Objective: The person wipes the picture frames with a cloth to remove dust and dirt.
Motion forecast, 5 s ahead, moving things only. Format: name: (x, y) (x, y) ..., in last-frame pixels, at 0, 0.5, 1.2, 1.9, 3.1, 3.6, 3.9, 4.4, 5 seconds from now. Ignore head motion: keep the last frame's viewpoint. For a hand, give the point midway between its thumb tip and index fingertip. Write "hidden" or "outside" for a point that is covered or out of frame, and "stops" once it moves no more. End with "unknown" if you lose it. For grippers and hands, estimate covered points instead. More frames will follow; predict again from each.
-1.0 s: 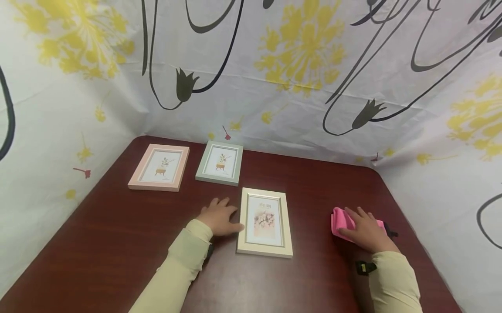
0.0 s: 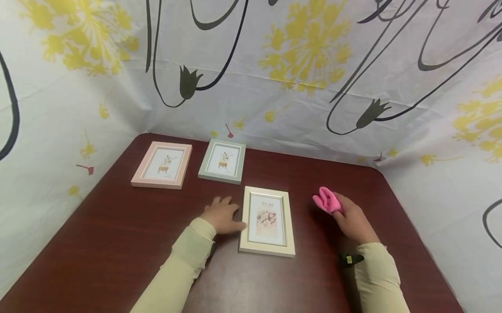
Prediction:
pink cleaning cloth: (329, 203) (297, 191) (281, 197) (281, 199) (284, 225) (281, 204) (281, 204) (284, 227) (282, 207)
left hand: (247, 216) (247, 216) (247, 215) (250, 215) (249, 218) (249, 222) (249, 225) stops
right hand: (336, 202) (306, 186) (286, 188) (279, 195) (282, 222) (283, 199) (282, 198) (283, 222) (283, 202)

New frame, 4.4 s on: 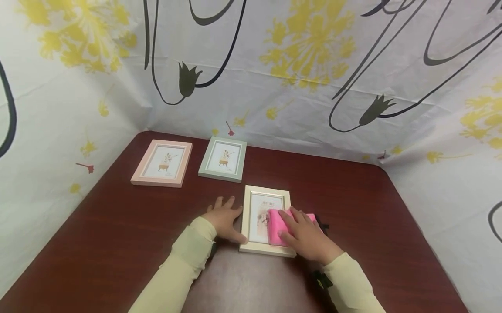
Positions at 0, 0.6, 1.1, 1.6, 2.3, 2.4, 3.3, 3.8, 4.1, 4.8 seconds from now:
pink cleaning cloth: (284, 227) (282, 206) (281, 221) (280, 207) (280, 195) (281, 196) (282, 201) (285, 191) (291, 175) (269, 170)
cream picture frame: (267, 219) (267, 219) (267, 219) (268, 221) (267, 208) stops
right hand: (284, 221) (283, 201) (282, 214) (286, 201) (288, 197) (288, 198) (288, 203) (297, 192) (300, 170) (279, 171)

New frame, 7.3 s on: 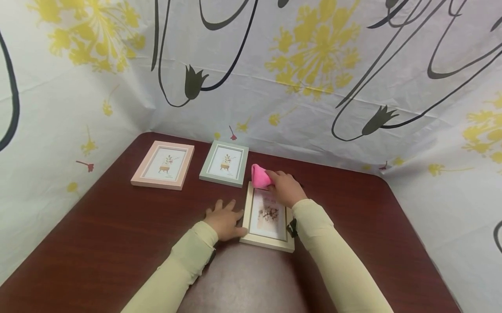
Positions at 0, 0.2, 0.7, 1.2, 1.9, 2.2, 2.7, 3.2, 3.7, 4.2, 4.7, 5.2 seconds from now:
pink cleaning cloth: (262, 177) (258, 179) (258, 185) (258, 186) (267, 183) (257, 181) (268, 183) (260, 182) (258, 183) (258, 186) (256, 204) (255, 214)
right hand: (270, 179) (267, 181) (264, 189) (265, 190) (273, 186) (264, 184) (277, 185) (267, 185) (260, 183) (261, 191) (261, 209) (259, 219)

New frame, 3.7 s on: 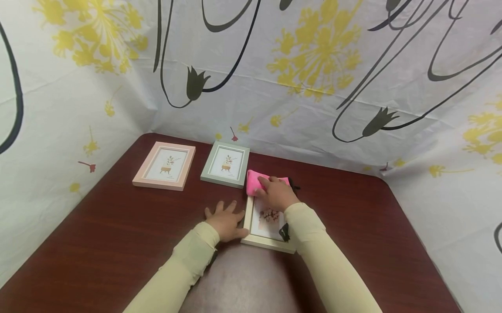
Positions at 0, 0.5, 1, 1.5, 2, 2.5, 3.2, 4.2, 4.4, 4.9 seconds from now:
pink cleaning cloth: (260, 183) (259, 187) (257, 204) (256, 214) (256, 205) (256, 195) (256, 212) (255, 197) (256, 198) (255, 217)
right hand: (261, 184) (262, 192) (262, 210) (260, 220) (262, 208) (262, 199) (260, 215) (262, 198) (262, 200) (261, 221)

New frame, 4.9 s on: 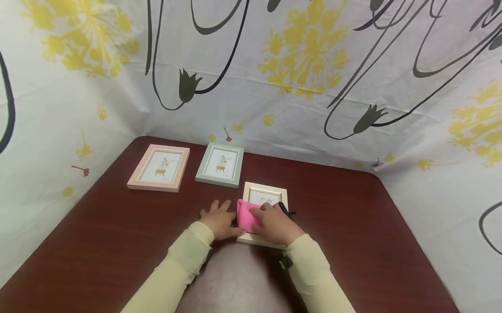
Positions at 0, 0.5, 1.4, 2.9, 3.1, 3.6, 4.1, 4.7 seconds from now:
pink cleaning cloth: (250, 215) (251, 215) (251, 233) (267, 234) (267, 234) (252, 236) (259, 236) (330, 219)
left hand: (246, 222) (245, 223) (244, 209) stops
right hand: (256, 219) (260, 216) (257, 236) (272, 239) (272, 240) (259, 238) (270, 236) (339, 208)

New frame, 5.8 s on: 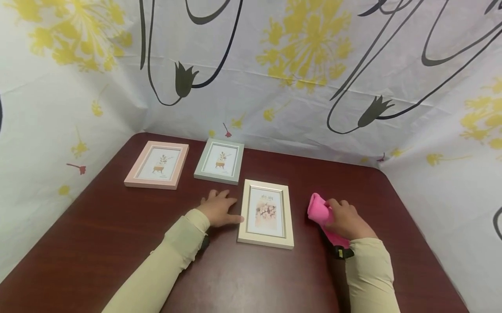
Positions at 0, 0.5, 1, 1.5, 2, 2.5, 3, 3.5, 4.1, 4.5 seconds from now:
pink cleaning cloth: (323, 217) (330, 215) (327, 216) (331, 209) (332, 208) (336, 203) (341, 206) stops
right hand: (330, 216) (340, 199) (339, 208) (349, 207) (352, 209) (325, 210) (346, 218) (347, 209) (342, 211) (344, 206)

